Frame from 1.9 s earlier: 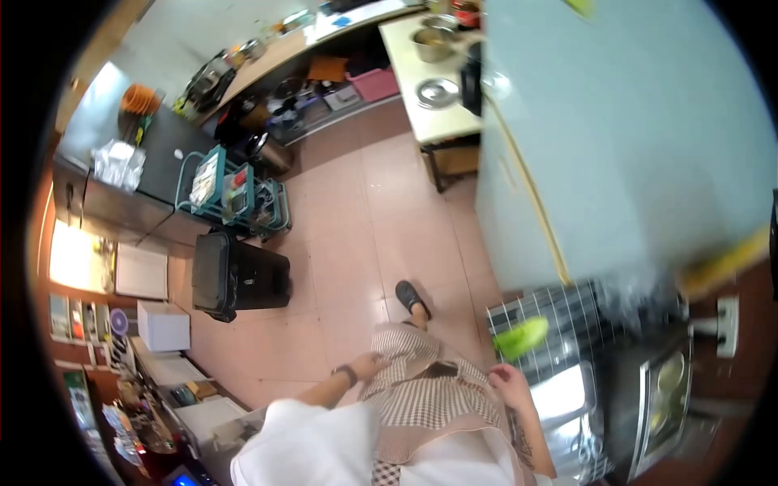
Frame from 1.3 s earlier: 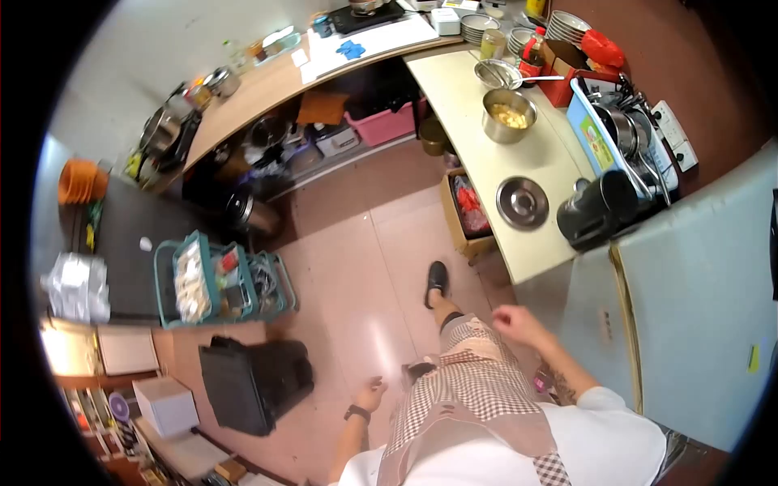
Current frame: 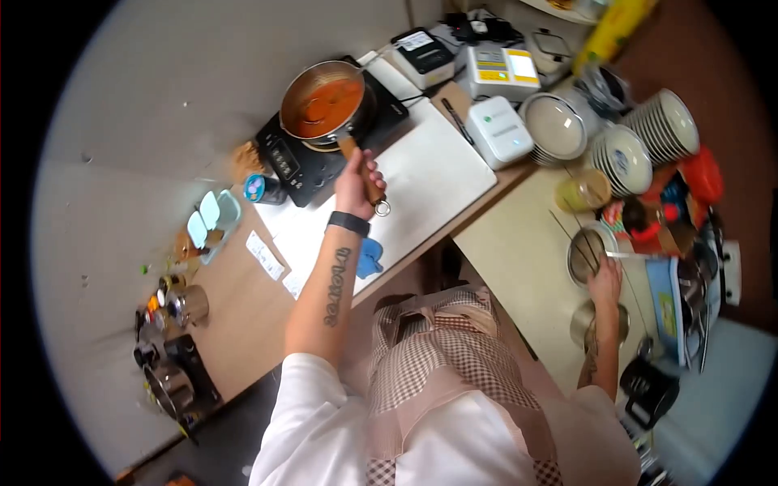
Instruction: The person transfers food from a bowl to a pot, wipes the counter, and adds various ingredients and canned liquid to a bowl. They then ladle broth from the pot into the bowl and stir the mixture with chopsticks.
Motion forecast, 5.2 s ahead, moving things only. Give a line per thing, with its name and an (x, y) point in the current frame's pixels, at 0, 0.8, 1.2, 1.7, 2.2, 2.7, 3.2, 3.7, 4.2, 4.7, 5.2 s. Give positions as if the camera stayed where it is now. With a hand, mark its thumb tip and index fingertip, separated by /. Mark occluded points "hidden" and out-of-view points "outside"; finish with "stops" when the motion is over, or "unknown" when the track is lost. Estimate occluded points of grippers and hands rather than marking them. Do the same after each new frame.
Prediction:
steel saucepan with wooden handle: (325, 103) (520, 305) (570, 349) (580, 356) (573, 359) (564, 354) (566, 358) (563, 358) (548, 354) (537, 400) (558, 474)
steel ladle: (319, 112) (466, 170) (553, 292) (577, 338) (580, 355) (577, 357) (575, 359) (572, 358) (567, 360) (555, 403) outside
metal tongs: (579, 241) (628, 328) (617, 355) (623, 357) (611, 363) (629, 358) (623, 351) (597, 365) (618, 340) (623, 375) outside
pale yellow food pieces: hidden hidden hidden (613, 340) (600, 353) (581, 344) (576, 349) hidden hidden hidden hidden
pale yellow food pieces: hidden hidden hidden hidden hidden (618, 341) (621, 344) (589, 358) (560, 342) (546, 393) (565, 480)
left hand: (355, 150)/(368, 156) (410, 275)/(418, 277) (485, 372)/(486, 370) (520, 402)/(519, 400) (529, 412)/(525, 410) (525, 413)/(522, 412) (523, 413)/(519, 412) (521, 415)/(519, 410) (513, 418)/(509, 417) (499, 446)/(495, 442) outside
right hand: (594, 272)/(604, 254) (626, 367)/(631, 360) (626, 377)/(625, 377) (631, 378)/(630, 373) (626, 381)/(625, 373) (637, 375)/(639, 371) (634, 372)/(632, 367) (611, 382)/(611, 377) (619, 369)/(624, 360) (607, 403)/(613, 394) outside

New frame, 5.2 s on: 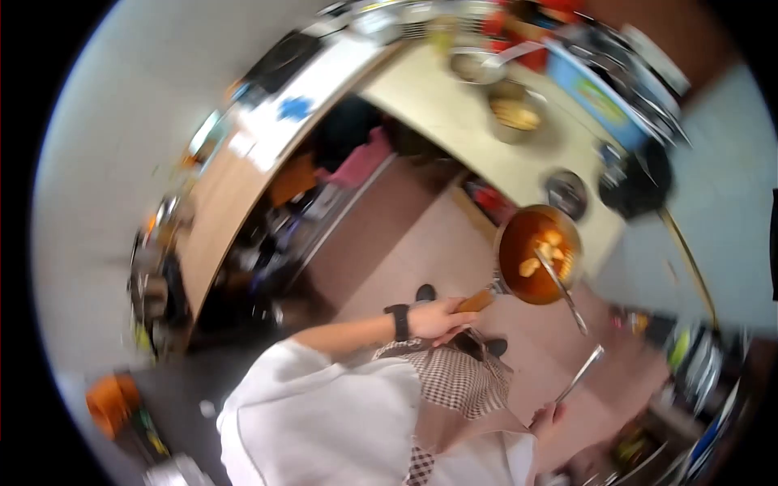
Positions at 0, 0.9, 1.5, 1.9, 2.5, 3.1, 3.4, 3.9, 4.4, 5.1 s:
steel saucepan with wooden handle: (537, 254) (683, 452) (716, 435) (724, 429) (727, 424) hidden hidden hidden hidden (732, 415)
steel ladle: (557, 282) (672, 465) (707, 447) (717, 441) (718, 436) hidden hidden hidden hidden (725, 425)
metal tongs: (577, 377) outside hidden hidden (722, 435) hidden hidden hidden hidden hidden
pale yellow food pieces: (548, 247) (683, 451) (716, 433) (724, 425) (725, 418) hidden hidden hidden hidden hidden
left hand: (477, 315)/(467, 323) (665, 461)/(660, 461) (705, 446)/(702, 446) (713, 447)/(711, 448) (717, 443)/(714, 443) unknown
right hand: (550, 403)/(553, 400) outside unknown

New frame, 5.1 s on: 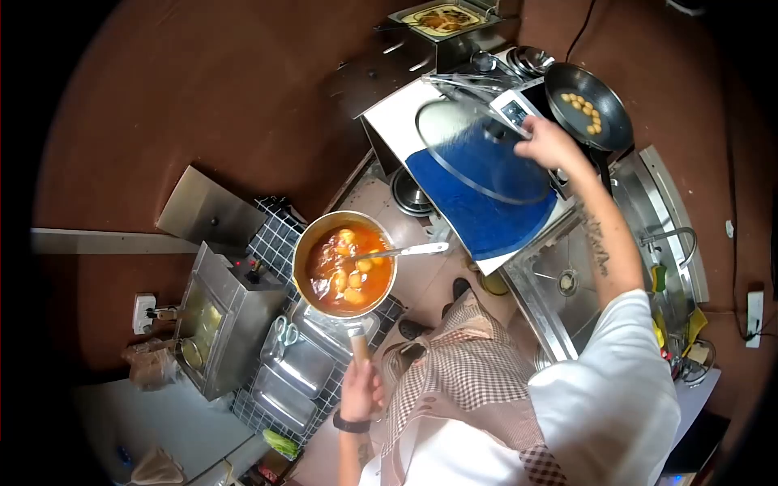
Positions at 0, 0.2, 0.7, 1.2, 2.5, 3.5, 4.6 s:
steel saucepan with wooden handle: (345, 264) (329, 279) (335, 286) (299, 401) outside outside outside
steel ladle: (389, 253) (370, 263) (359, 266) (322, 350) outside outside outside
metal tongs: (477, 97) (545, 55) (593, 81) (489, 65) outside hidden hidden
glass pan lid: (484, 148) (547, 98) (589, 102) hidden hidden hidden hidden
left hand: (366, 362)/(374, 362) (361, 374)/(370, 371) (390, 371)/(401, 366) (376, 443)/(383, 436) outside outside outside
right hand: (520, 147)/(526, 128) (577, 103)/(577, 94) (608, 110)/(614, 96) (515, 109)/(512, 99) outside outside outside

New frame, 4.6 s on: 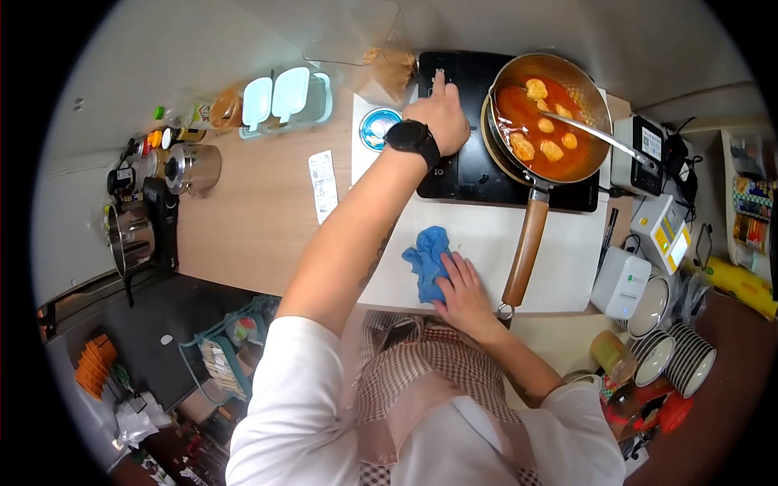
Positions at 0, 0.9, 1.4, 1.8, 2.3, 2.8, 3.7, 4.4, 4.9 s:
small blue cloth: (429, 261) (478, 173) (456, 80) (453, 250) stops
white paper receipt: (342, 265) (342, 265) (342, 265) (342, 265) (342, 265) (345, 263) (328, 296) (326, 299) (310, 332)
left hand: (457, 117)/(445, 97) (329, 315)/(329, 310) (322, 333)/(318, 330) (324, 322)/(322, 319) (327, 315)/(324, 312) (330, 279)/(330, 267) (315, 307)/(311, 300) (312, 296)/(317, 295) (304, 304)/(306, 301)
right hand: (438, 296)/(443, 283) (453, 147)/(458, 124) (428, 100)/(433, 84) (445, 264)/(445, 249) (424, 108)/(430, 81) (408, 272)/(398, 256) (315, 311)/(318, 284) (321, 312)/(323, 306) (355, 322)/(356, 315)

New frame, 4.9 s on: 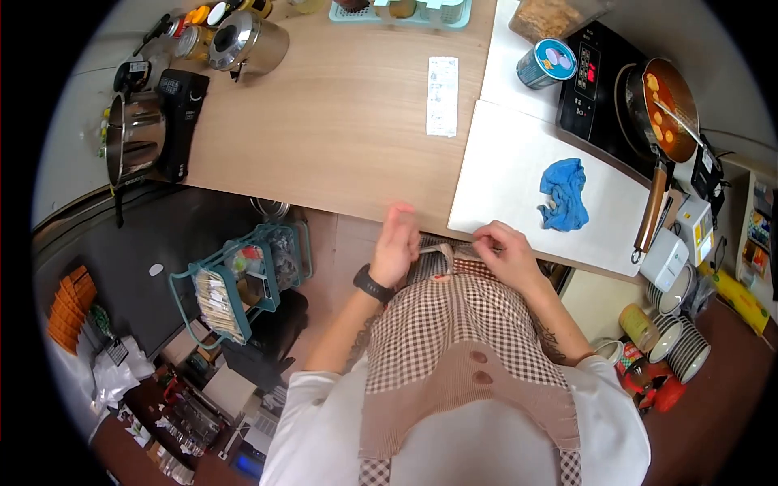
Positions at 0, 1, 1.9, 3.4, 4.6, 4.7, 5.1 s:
white paper receipt: (391, 258) (340, 339) hidden hidden hidden hidden hidden
left hand: (410, 218)/(413, 216) (328, 341)/(335, 316) (279, 405)/(281, 402) (274, 354)/(276, 350) (388, 260)/(385, 252) (415, 272)/(409, 263) (446, 270)/(435, 263)
right hand: (476, 247)/(477, 239) (342, 348)/(325, 342) (251, 414)/(249, 411) outside (665, 331)/(669, 334) (663, 328)/(663, 331) (661, 369)/(663, 360)

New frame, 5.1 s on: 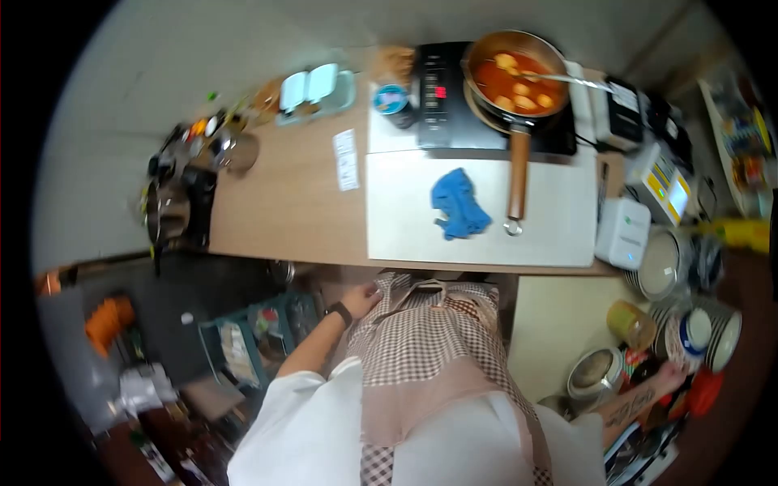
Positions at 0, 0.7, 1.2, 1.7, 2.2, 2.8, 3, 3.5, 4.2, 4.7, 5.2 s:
blue-patterned ceramic bowl: (688, 337) (296, 199) (251, 194) (251, 194) (240, 188) (238, 192) (239, 192) (238, 193) (234, 197) stops
small steel lid with black knob: (225, 147) (222, 147) (214, 201) (224, 209) (224, 209) (224, 209) (224, 209) (224, 209) (223, 209) (203, 173) (214, 151)
metal spoon: hidden hidden (207, 159) (213, 150) (215, 154) (224, 172) (233, 185) (230, 169) (210, 150) hidden hidden
left hand: (380, 295)/(376, 292) (215, 147)/(210, 140) (211, 211)/(214, 206) (235, 222)/(239, 217) (232, 205)/(237, 196) (234, 212)/(237, 203) (236, 214)/(239, 203) (237, 214)/(241, 202) (225, 222)/(228, 220) (198, 194)/(204, 188) (214, 202)/(227, 194)
right hand: (686, 365)/(687, 354) (289, 229)/(280, 225) (224, 170)/(223, 160) (216, 145)/(219, 141) (218, 147)/(223, 148) (236, 155)/(236, 158) (244, 176)/(244, 177) (243, 150)/(241, 154) (222, 184)/(226, 186) (205, 156)/(203, 166) (209, 153)/(210, 146)

